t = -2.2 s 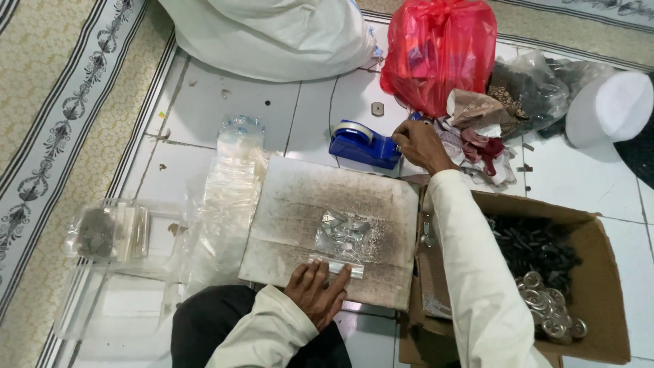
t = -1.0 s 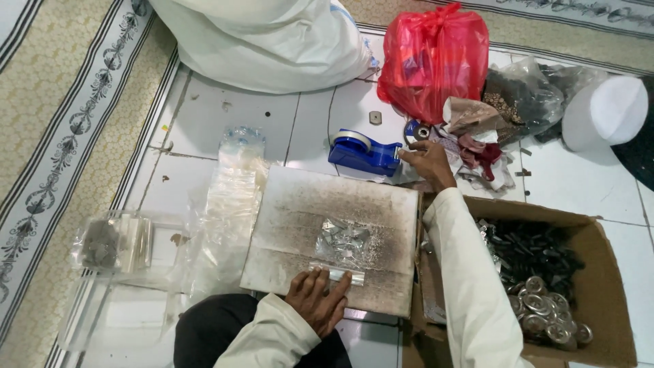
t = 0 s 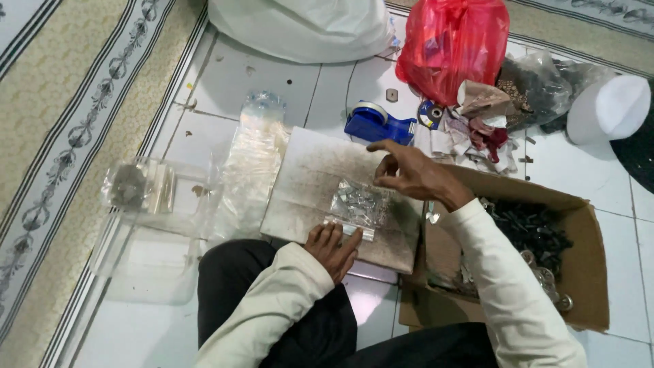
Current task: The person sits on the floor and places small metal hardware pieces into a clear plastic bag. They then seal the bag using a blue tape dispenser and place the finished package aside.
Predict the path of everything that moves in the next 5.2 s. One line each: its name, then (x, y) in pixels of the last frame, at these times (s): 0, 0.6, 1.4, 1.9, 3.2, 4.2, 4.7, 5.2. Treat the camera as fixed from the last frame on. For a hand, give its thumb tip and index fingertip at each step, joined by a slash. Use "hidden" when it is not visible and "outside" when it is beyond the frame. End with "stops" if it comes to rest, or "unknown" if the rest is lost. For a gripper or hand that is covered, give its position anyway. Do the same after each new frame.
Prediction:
clear plastic bag of metal hardware: (358, 208) (346, 212) (342, 205) (360, 208) (373, 217) (205, 190) (154, 185) (140, 187)
left hand: (355, 252)/(360, 229) (357, 254)/(356, 236) (357, 254)/(349, 242) (355, 252)/(360, 232) (354, 201)/(349, 197) (183, 180)/(190, 176) (123, 188)/(114, 191) (285, 211)/(284, 203)
right hand: (379, 183)/(368, 150) (349, 227)/(346, 207) (351, 218)/(352, 192) (385, 214)/(395, 204) (371, 240)/(380, 244) (205, 208)/(217, 199) (176, 200)/(196, 188) (289, 224)/(288, 213)

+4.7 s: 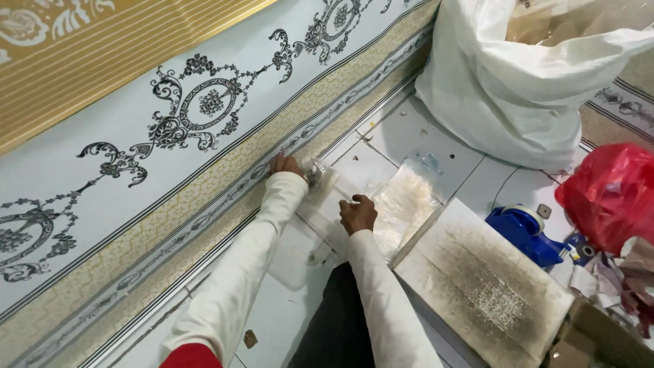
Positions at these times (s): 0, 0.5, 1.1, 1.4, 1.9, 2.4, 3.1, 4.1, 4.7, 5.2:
flat metal hardware piece: hidden hidden hidden hidden hidden hidden hidden hidden outside (480, 299)
flat metal hardware piece: hidden hidden hidden hidden hidden hidden hidden hidden outside (497, 330)
left hand: (302, 172)/(294, 170) (415, 257)/(417, 250) (416, 283)/(423, 272) (419, 280)/(427, 271) (418, 272)/(423, 267) (412, 274)/(405, 264) (462, 297)/(456, 289) outside outside (483, 310)/(473, 302)
right hand: (341, 202)/(354, 200) (432, 273)/(434, 263) (464, 350)/(472, 337) (467, 362)/(476, 342) (447, 356)/(462, 338) (455, 364)/(467, 348) outside outside outside (518, 353)/(522, 347)

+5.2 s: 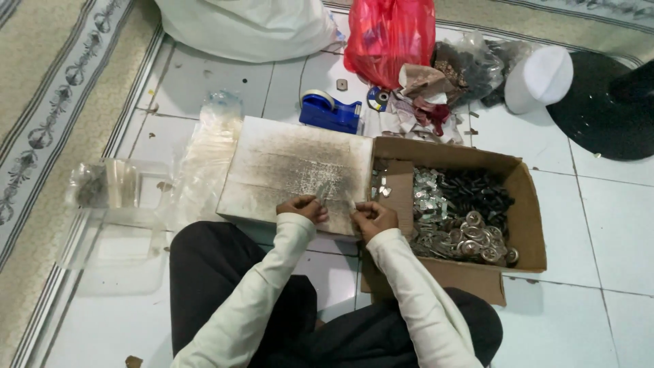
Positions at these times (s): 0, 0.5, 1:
flat metal hardware piece: (323, 192) (300, 177) (296, 179)
flat metal hardware piece: (352, 205) (335, 204) (310, 190)
left hand: (321, 199)/(317, 198) (298, 185)/(284, 181) (412, 225)/(410, 222)
right hand: (355, 213)/(357, 207) (338, 207)/(342, 196) (449, 236)/(449, 230)

